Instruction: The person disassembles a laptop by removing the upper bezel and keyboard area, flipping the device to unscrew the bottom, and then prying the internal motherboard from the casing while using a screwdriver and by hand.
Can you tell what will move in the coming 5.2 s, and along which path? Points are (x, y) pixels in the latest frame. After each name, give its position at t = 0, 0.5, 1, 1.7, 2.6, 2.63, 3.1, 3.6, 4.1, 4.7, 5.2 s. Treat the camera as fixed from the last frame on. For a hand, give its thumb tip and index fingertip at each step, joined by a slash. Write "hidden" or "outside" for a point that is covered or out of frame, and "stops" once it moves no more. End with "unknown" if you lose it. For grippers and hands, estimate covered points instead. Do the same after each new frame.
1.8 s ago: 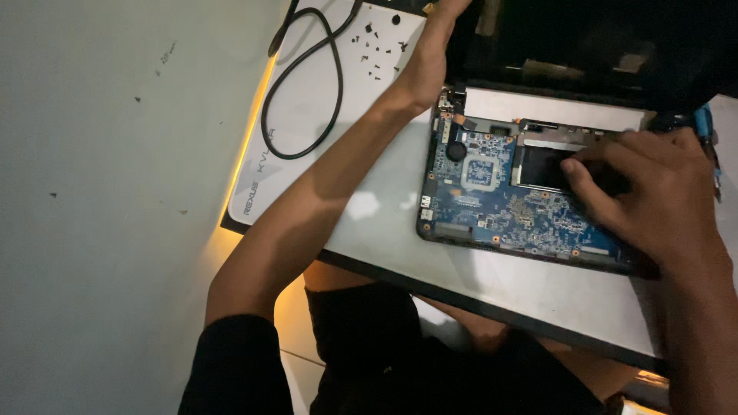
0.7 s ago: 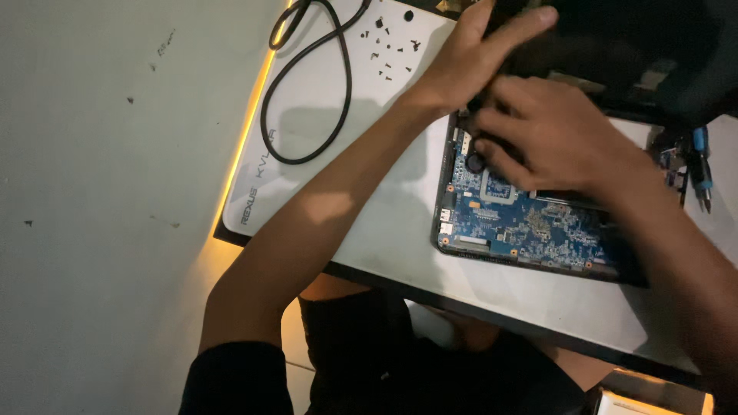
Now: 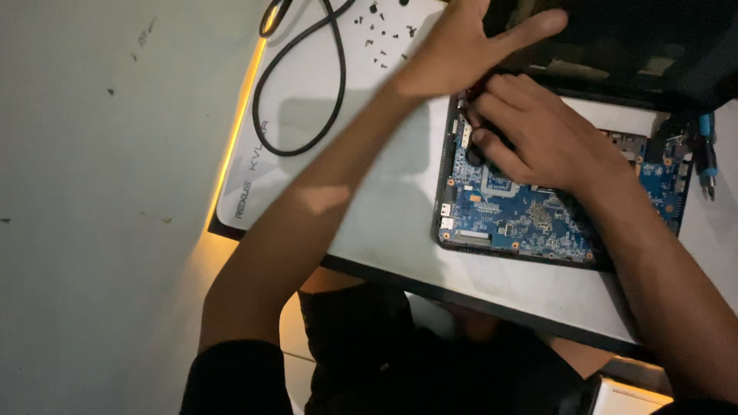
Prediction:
left hand: (548, 39)/outside (462, 131)/(490, 62) (459, 130)/(484, 63) (467, 120)/(450, 80) (452, 112)/(460, 101) (452, 112)/(461, 100) (474, 129)/(466, 98) (435, 109)/(458, 112) (568, 226)/(572, 203) (606, 279)/(605, 256) (590, 275)/(626, 200)
right hand: (479, 134)/(479, 126) (480, 133)/(473, 122) (480, 133)/(473, 123) (502, 117)/(493, 111) (460, 156)/(481, 116) (458, 158)/(480, 112) (467, 160)/(483, 113) (592, 163)/(597, 123) (651, 186)/(651, 169) (657, 194)/(666, 169) (653, 270)/(642, 241)

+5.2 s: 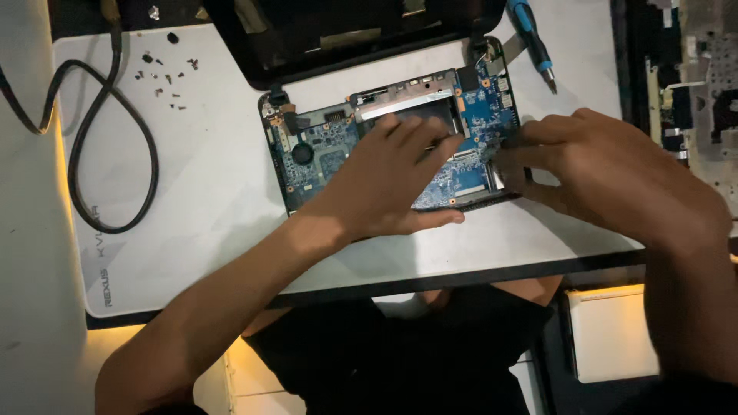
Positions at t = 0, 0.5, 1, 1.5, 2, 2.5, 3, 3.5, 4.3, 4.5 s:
blue laptop motherboard: (404, 161) (403, 160) (407, 158) (418, 159) (425, 167) (443, 169) (459, 161) (446, 168) (455, 168) (455, 168)
black laptop chassis with screen: (383, 90) (383, 90) (383, 90) (383, 90) (396, 83) (412, 90) stops
left hand: (461, 222)/(457, 141) (461, 220)/(450, 140) (465, 203)/(444, 139) (472, 213)/(451, 134) outside (293, 13)/outside (295, 16)/outside (296, 18)/outside (303, 19)/outside (296, 16)/outside
right hand: (520, 192)/(502, 168) (525, 202)/(508, 163) (526, 165)/(540, 106) (525, 144)/(525, 119) (530, 136)/(530, 108) (556, 134)/(560, 107) (571, 127)/(582, 90) (555, 136)/(557, 70) (560, 123)/(557, 88) (541, 113)/(556, 91)

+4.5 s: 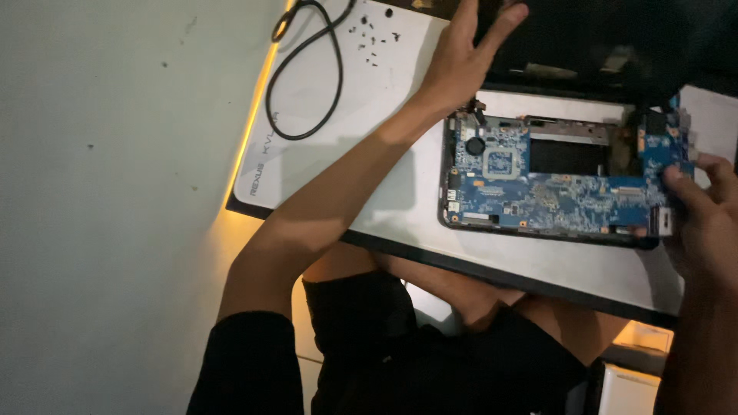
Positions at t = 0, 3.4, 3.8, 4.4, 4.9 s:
blue laptop motherboard: (565, 196) (576, 171) (555, 170) (596, 160) (580, 159)
black laptop chassis with screen: (560, 119) (557, 109) (548, 100) (589, 98) (589, 98)
left hand: (513, 23)/outside (504, 11)/outside outside (630, 236)/(673, 138) (622, 212)/(664, 140)
right hand: (665, 173)/(682, 160) (711, 187)/(678, 166) (693, 182)/(651, 166) (721, 168)/(673, 161) (647, 168)/(648, 148)

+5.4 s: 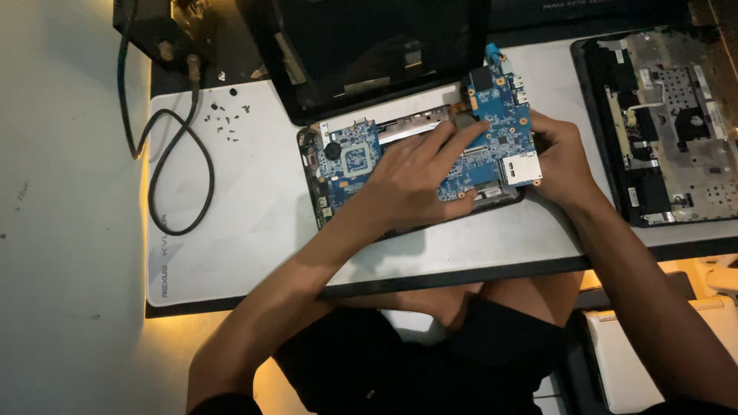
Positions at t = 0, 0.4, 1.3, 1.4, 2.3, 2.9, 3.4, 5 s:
blue laptop motherboard: (429, 157) (451, 125) (423, 151) (425, 152) (606, 77) (571, 82) (528, 96) (584, 136)
black laptop chassis with screen: (394, 115) (391, 108) (387, 112) (387, 112) (387, 112) (387, 112) (387, 112) (391, 132)
left hand: (472, 196)/(487, 124) (455, 189)/(456, 78) (408, 99)/(458, 112) (408, 103)/(460, 109) (441, 155)/(448, 142) (439, 163)/(431, 157) (359, 109)/(399, 96) (387, 37)/(368, 6)
right hand: (485, 162)/(489, 135) (510, 145)/(497, 125) (527, 136)/(486, 163) (511, 145)/(505, 182) (641, 32)/(623, 12) (612, 40)/(607, 52) (558, 68)/(542, 70) (612, 78)/(605, 74)

